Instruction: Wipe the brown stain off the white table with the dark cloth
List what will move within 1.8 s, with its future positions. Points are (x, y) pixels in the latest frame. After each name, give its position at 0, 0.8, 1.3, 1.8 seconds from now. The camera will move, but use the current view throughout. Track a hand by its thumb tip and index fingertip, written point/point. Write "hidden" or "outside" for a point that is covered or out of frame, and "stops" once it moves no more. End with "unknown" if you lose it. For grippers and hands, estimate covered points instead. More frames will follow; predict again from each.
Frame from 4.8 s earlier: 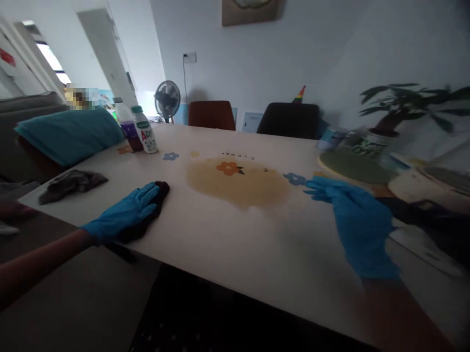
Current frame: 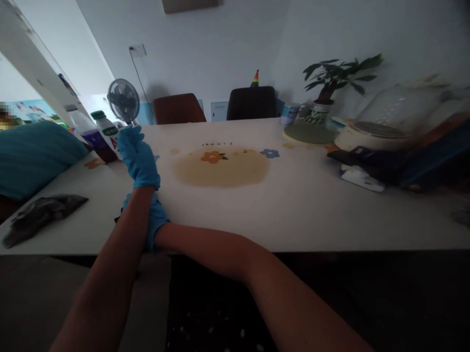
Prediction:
black cleaning cloth: hidden (172, 230) (226, 228) (128, 243)
left hand: (138, 144)/(135, 129) (105, 161)/(107, 151) (87, 189)/(99, 187) (75, 190)/(85, 185)

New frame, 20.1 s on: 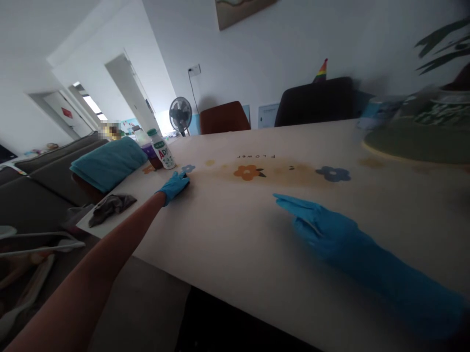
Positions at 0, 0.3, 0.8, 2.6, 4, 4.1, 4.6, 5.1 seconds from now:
black cleaning cloth: (184, 181) (209, 183) (251, 201) (198, 202) hidden hidden (204, 195) (292, 229)
left hand: (192, 178)/(189, 176) (215, 186)/(213, 179) (277, 201)/(276, 189) (201, 203)/(202, 193) (278, 204)/(279, 196) (254, 198)/(256, 190) (210, 195)/(211, 187) (302, 232)/(312, 224)
right hand: (295, 215)/(274, 199) (296, 215)/(272, 199) (308, 205)/(284, 192) (318, 202)/(298, 189) (369, 184)/(347, 170) (368, 185)/(346, 172) (365, 185)/(344, 171) (429, 214)/(394, 190)

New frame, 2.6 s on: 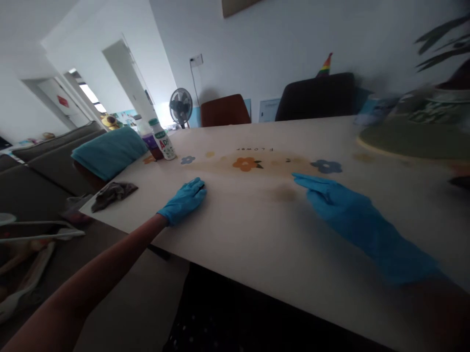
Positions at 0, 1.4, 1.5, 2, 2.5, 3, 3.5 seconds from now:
black cleaning cloth: (197, 192) hidden hidden (203, 185) (285, 217) (314, 211) (316, 210)
left hand: (200, 191)/(201, 183) (274, 193)/(274, 187) (251, 188)/(253, 181) (209, 185)/(210, 178) (294, 219)/(303, 212) (327, 199)/(345, 196) (314, 189)/(328, 184)
right hand: (309, 190)/(292, 179) (357, 173)/(338, 161) (355, 174)/(337, 162) (353, 174)/(335, 162) (406, 199)/(378, 179) outside outside

